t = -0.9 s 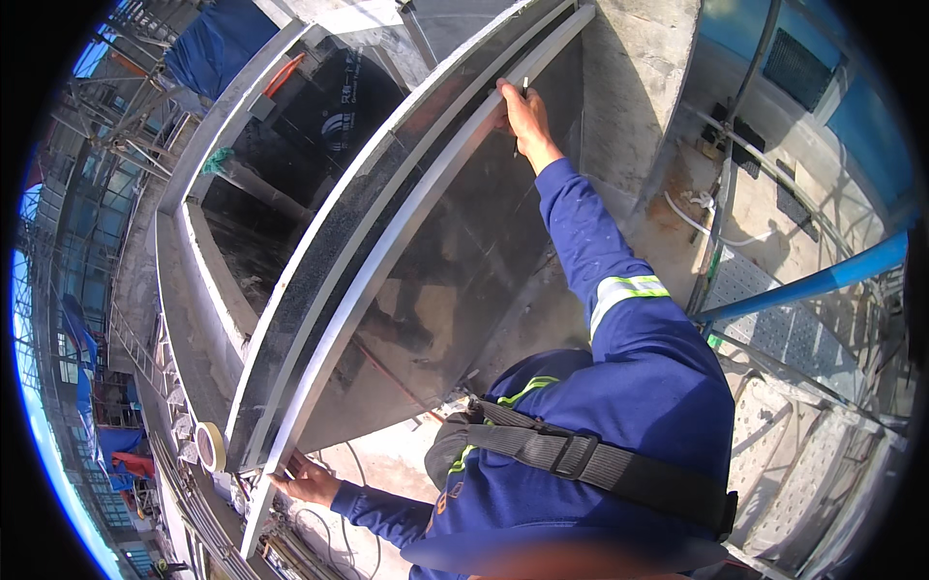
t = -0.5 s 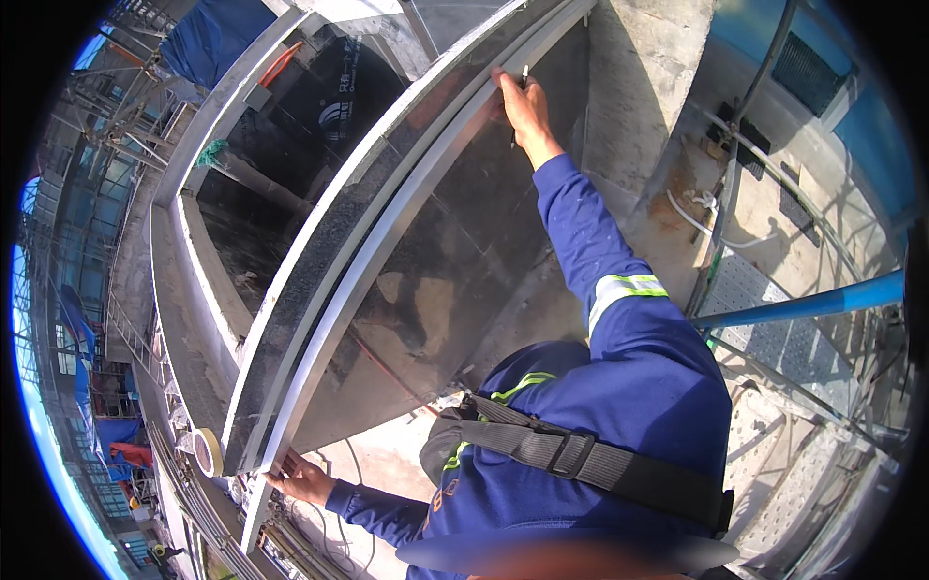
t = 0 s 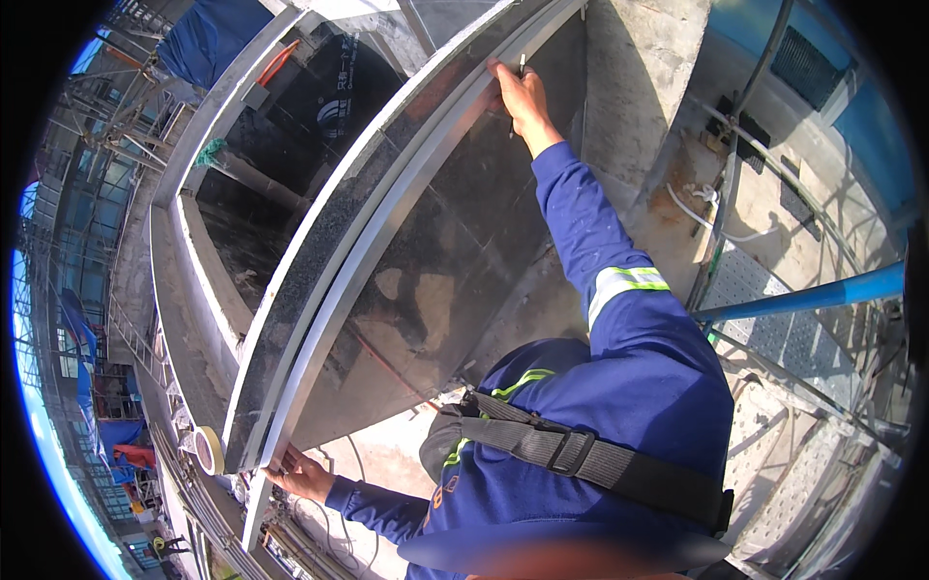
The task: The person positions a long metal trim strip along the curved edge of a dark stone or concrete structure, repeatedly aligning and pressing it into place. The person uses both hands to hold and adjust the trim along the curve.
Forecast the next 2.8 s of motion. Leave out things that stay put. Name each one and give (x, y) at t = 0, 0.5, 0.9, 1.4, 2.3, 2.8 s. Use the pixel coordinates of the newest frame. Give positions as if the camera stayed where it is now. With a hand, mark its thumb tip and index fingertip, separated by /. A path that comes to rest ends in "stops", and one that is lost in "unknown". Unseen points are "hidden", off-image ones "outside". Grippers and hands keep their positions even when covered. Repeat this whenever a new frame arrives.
long silver aluminum bar: (359, 268) (358, 273) (349, 294) (310, 340) (306, 332) (307, 331)
right hand: (491, 61)/(498, 71) (488, 62)/(497, 72) (497, 59)/(502, 74) (505, 39)/(509, 55) stops

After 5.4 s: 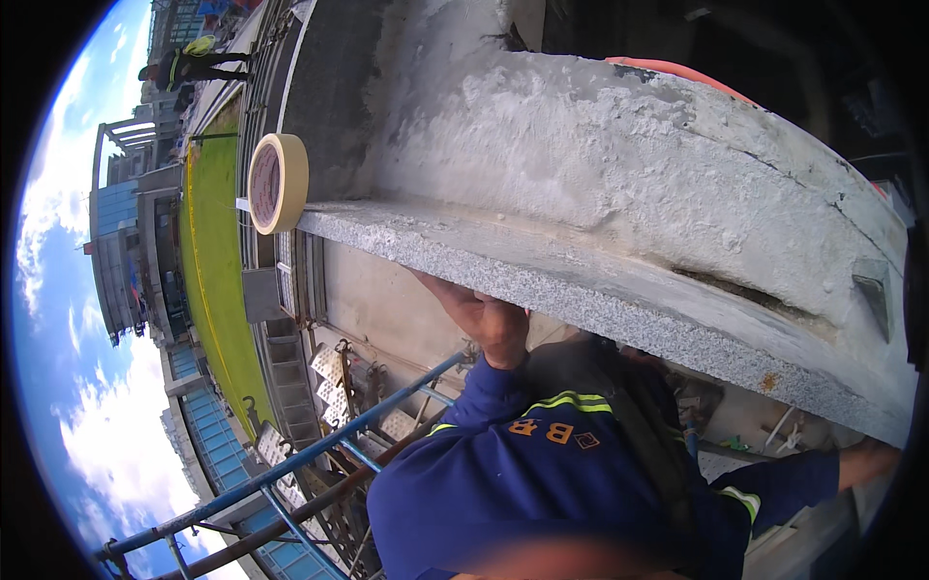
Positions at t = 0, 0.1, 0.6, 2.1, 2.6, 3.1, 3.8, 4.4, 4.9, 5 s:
long silver aluminum bar: hidden (538, 272) (587, 222) (549, 329) (466, 325) (392, 238) (334, 215) (326, 238) (321, 261) (313, 268)
left hand: (493, 284)/(417, 256) (489, 275)/(408, 242) (494, 255)/(430, 220) (469, 271)/(474, 274) (352, 284)/(361, 280) (276, 245)/(285, 235) (240, 235)/(248, 223) (244, 244)/(254, 232) (252, 257)/(261, 248) (253, 261)/(261, 254)

